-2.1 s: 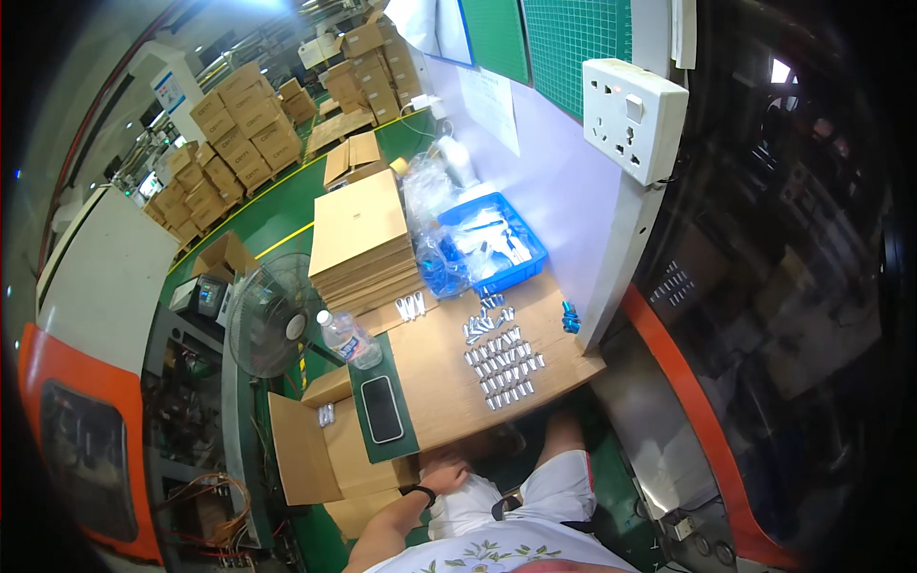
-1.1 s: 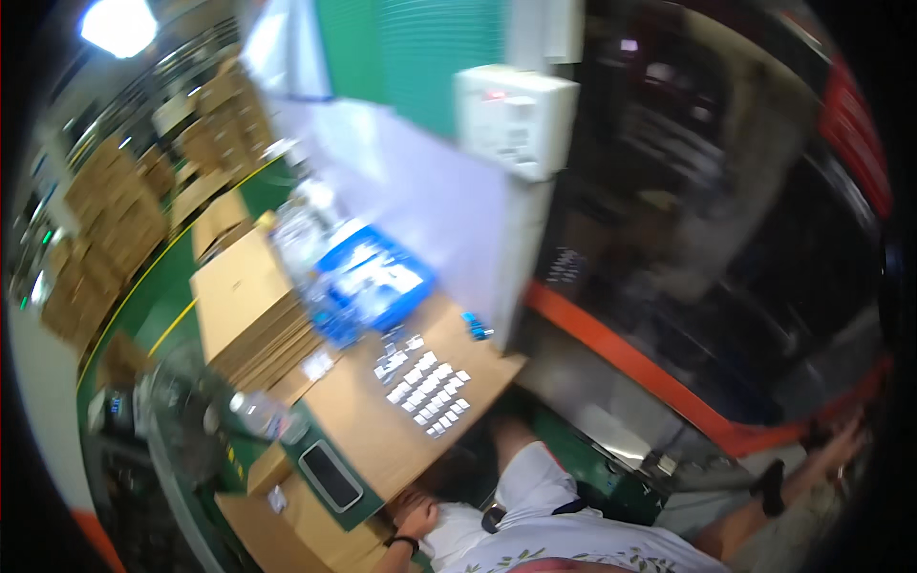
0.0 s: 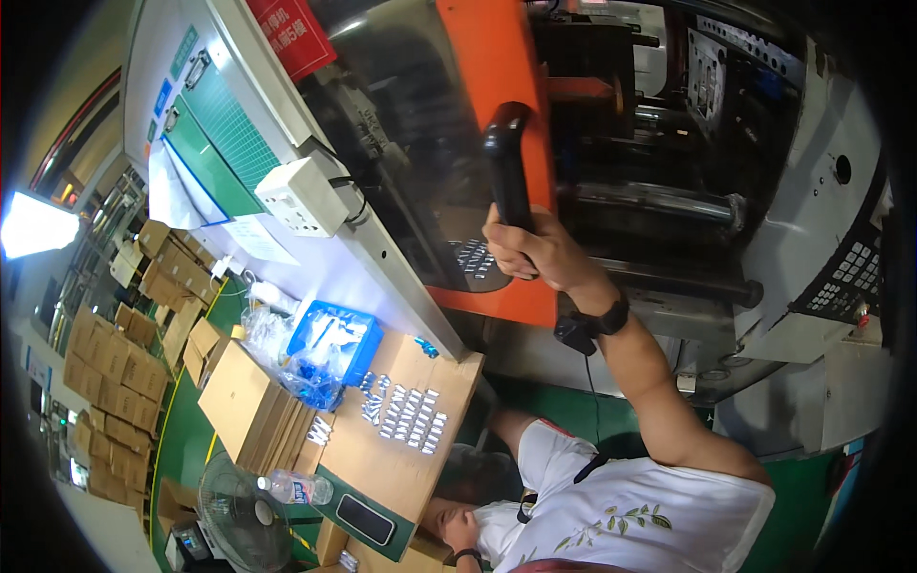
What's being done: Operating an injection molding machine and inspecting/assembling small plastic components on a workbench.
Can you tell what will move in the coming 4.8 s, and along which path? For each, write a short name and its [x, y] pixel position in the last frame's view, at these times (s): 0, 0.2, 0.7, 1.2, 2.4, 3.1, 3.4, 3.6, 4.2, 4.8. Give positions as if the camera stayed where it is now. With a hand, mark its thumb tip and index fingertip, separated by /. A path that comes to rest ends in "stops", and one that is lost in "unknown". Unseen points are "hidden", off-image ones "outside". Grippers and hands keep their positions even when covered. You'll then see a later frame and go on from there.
orange sliding machine door with window and black handle: [437, 150] [406, 150] [374, 112] [377, 116] [405, 271] stops
white molded plastic handle: hidden hidden hidden hidden hidden hidden hidden hidden [523, 335] [405, 493]
white molded plastic handle: hidden hidden hidden hidden hidden hidden hidden hidden [588, 320] [471, 468]
white plastic runner sprue: hidden hidden hidden hidden hidden hidden hidden hidden [568, 351] [458, 488]
left hand: [467, 511]/[467, 510] [467, 512]/[468, 512] [466, 511]/[466, 511] [467, 511]/[466, 510] [462, 522]/[457, 519] [454, 513]/[450, 508] [462, 519]/[459, 511] [465, 517]/[462, 508] [461, 433]/[466, 418] [448, 488]/[446, 482]
right hand: [487, 232]/[502, 241] [442, 230]/[463, 238] [409, 228]/[434, 243] [418, 242]/[420, 236] [611, 68]/[619, 60] [620, 74]/[621, 72] [627, 73]/[625, 73] [645, 71]/[648, 77] [603, 344]/[575, 334] [485, 492]/[458, 480]

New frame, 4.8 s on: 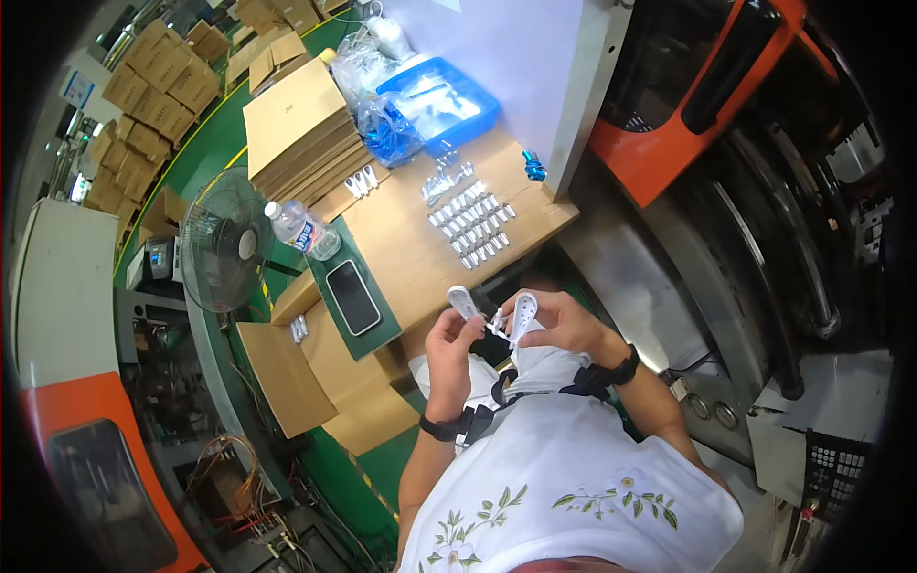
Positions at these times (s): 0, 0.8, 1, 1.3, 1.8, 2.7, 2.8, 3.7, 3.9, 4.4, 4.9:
white molded plastic handle: [463, 304] [392, 275] [391, 271] [415, 275] [412, 272] [420, 267] stops
white molded plastic handle: [523, 315] [531, 335] [533, 322] [537, 320] [530, 315] [482, 296] [476, 292] [401, 273] stops
white plastic runner sprue: [496, 327] [505, 327] [514, 316] [518, 314] [513, 314] [503, 304] [504, 302] hidden hidden hidden hidden
left hand: [479, 320]/[478, 311] [401, 285]/[395, 282] [399, 281]/[384, 272] [426, 286]/[410, 267] [429, 283]/[417, 290] [489, 318]/[487, 314] [484, 314]/[487, 310] [427, 279]/[410, 283] [420, 287]/[406, 278] [428, 290]/[417, 281] [434, 284]/[429, 278]
right hand: [519, 350]/[501, 318] [518, 356]/[515, 328] [521, 342]/[520, 310] [526, 341]/[526, 312] [520, 336]/[519, 314] [511, 312]/[510, 302] [511, 319]/[509, 309] [646, 490]/[647, 493] [639, 483]/[641, 486] [546, 263]/[544, 253] [504, 251]/[504, 246]

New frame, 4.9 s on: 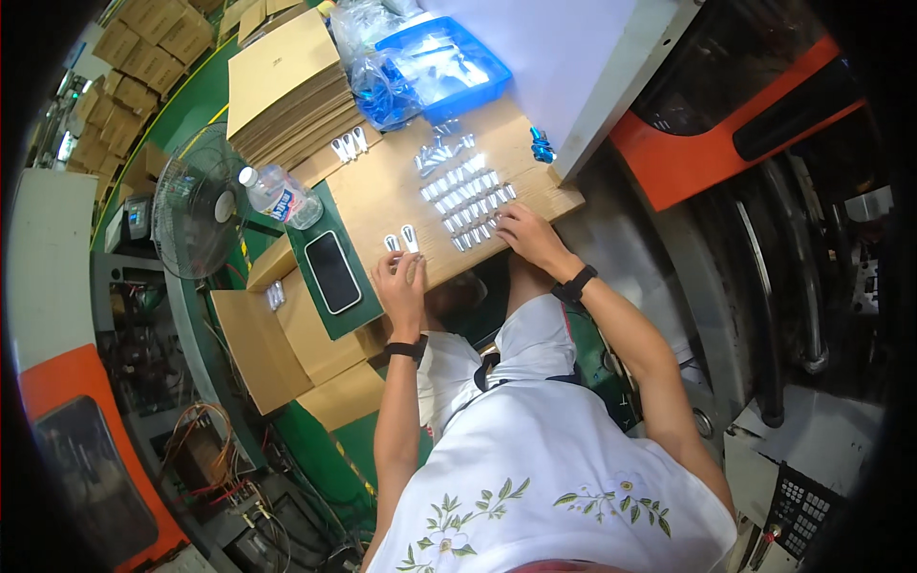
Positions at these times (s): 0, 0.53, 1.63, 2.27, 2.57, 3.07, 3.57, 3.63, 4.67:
small silver metal insert: [499, 222] [497, 215] [511, 250] [509, 300] [543, 284] [729, 242] [870, 189] [870, 183] [861, 177]
small silver metal insert: [491, 226] [492, 220] [483, 273] [484, 311] [515, 292] [693, 240] [858, 181] [855, 178] [846, 169]
left hand: [421, 264]/[416, 256] [430, 273]/[424, 262] [484, 283]/[483, 264] [468, 318]/[490, 305] [510, 296]/[522, 284] [641, 257]/[650, 239] [844, 156]/[858, 162] [843, 151]/[857, 154] [830, 143]/[849, 146]
right hand: [500, 234]/[501, 228] [510, 227]/[510, 224] [527, 257]/[518, 253] [530, 291]/[509, 294] [546, 294]/[547, 274] [723, 259]/[724, 247] [867, 189]/[865, 191] [865, 182]/[864, 186] [860, 176]/[861, 168]

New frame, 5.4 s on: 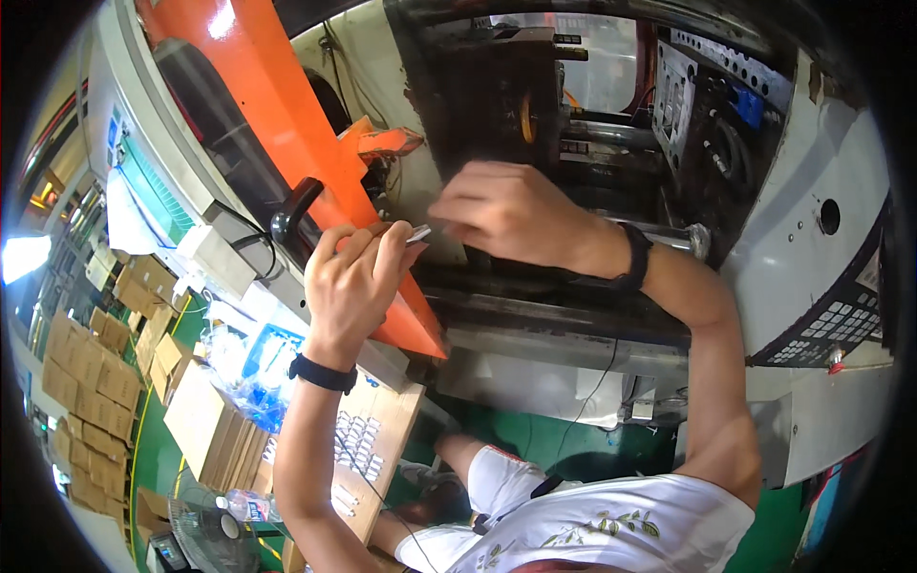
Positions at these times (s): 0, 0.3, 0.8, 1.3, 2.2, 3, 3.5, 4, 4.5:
orange sliding machine door with window and black handle: [265, 158] [265, 158] [265, 158] [265, 158] [265, 158] [265, 158] [272, 136] [313, 299] [326, 441]
small silver metal insert: [418, 233] [421, 242] [569, 89] hidden hidden hidden hidden hidden hidden
left hand: [412, 243]/[401, 226] [412, 251]/[409, 232] [372, 233]/[368, 229] [353, 239]/[355, 239] [352, 240]/[354, 242] [363, 240]/[364, 247] [365, 243]/[329, 217] [436, 489]/[432, 470] [335, 525]/[327, 519]
right hand: [461, 232]/[448, 216] [441, 244]/[442, 235] [571, 93]/[566, 94] [562, 78]/[564, 80] [567, 87]/[558, 78] [565, 99]/[556, 90] [572, 104]/[570, 89] [510, 426]/[520, 419] [368, 492]/[358, 492]

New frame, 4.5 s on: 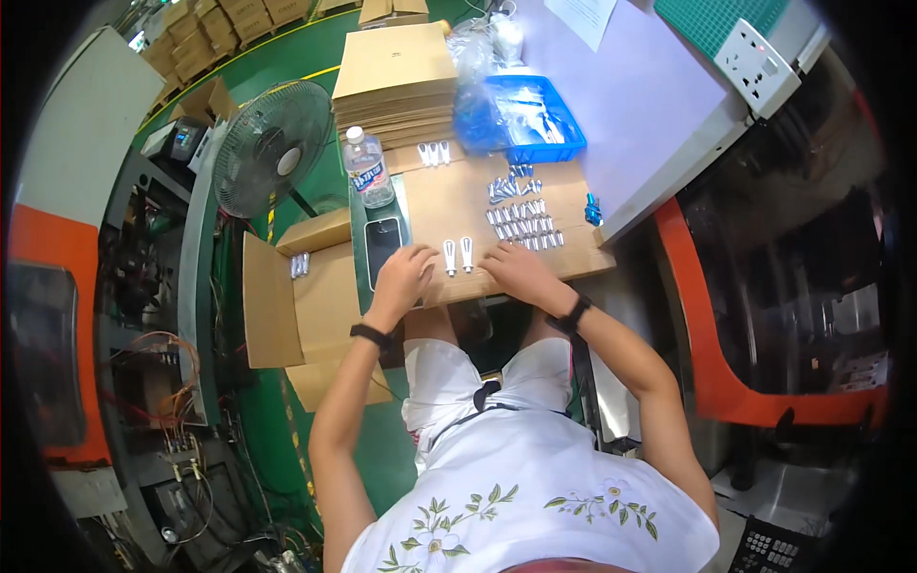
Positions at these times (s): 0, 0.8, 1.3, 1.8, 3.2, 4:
white molded plastic handle: [467, 254] [467, 263] [507, 297] [511, 306] [504, 324] [450, 312]
white molded plastic handle: [450, 256] [448, 263] [502, 295] [507, 304] [499, 325] [447, 314]
left hand: [429, 266]/[430, 254] [443, 270]/[437, 260] [503, 307]/[498, 289] [503, 313]/[501, 302] [495, 316]/[497, 306] [443, 309]/[440, 301]
right hand: [493, 276]/[486, 267] [475, 263]/[472, 257] [517, 306]/[515, 283] [520, 315]/[517, 292] [517, 331]/[502, 331] [544, 143]/[544, 140]

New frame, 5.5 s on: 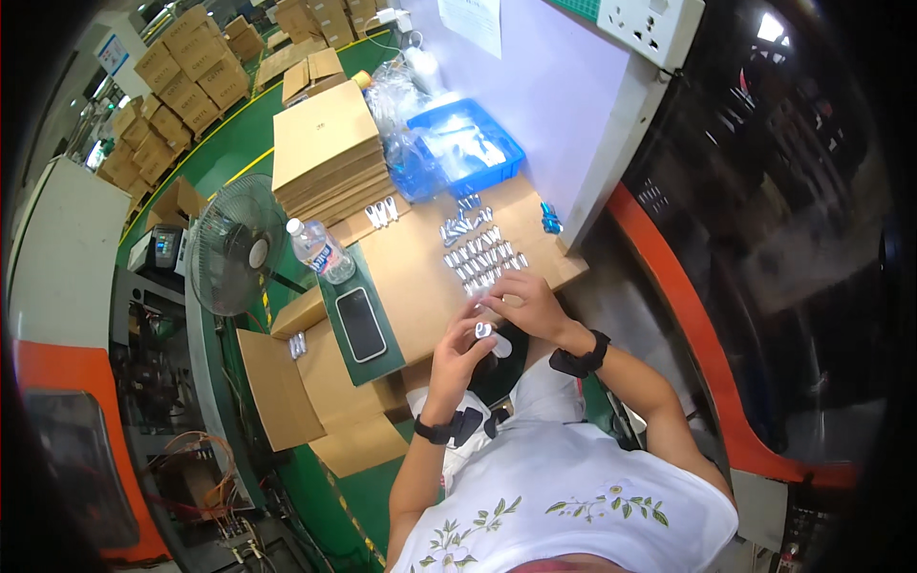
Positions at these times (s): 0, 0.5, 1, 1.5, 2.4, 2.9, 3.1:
white molded plastic handle: [493, 338] [490, 357] [497, 359] [492, 360] [503, 399] stops
white molded plastic handle: [490, 341] [487, 359] [493, 361] [489, 362] [500, 400] stops
small clear plastic bag: [483, 305] [497, 335] [515, 349] [519, 361] [510, 373] [516, 361] [517, 354]
left hand: [492, 340]/[489, 324] [486, 356]/[487, 341] [492, 356]/[498, 344] [485, 364]/[483, 349] [506, 415]/[508, 400] stops
right hand: [489, 301]/[490, 295] [506, 325]/[504, 305] [540, 372]/[532, 369] [528, 352]/[530, 360] [517, 361]/[519, 376] [518, 366]/[519, 374] [514, 370]/[517, 377]

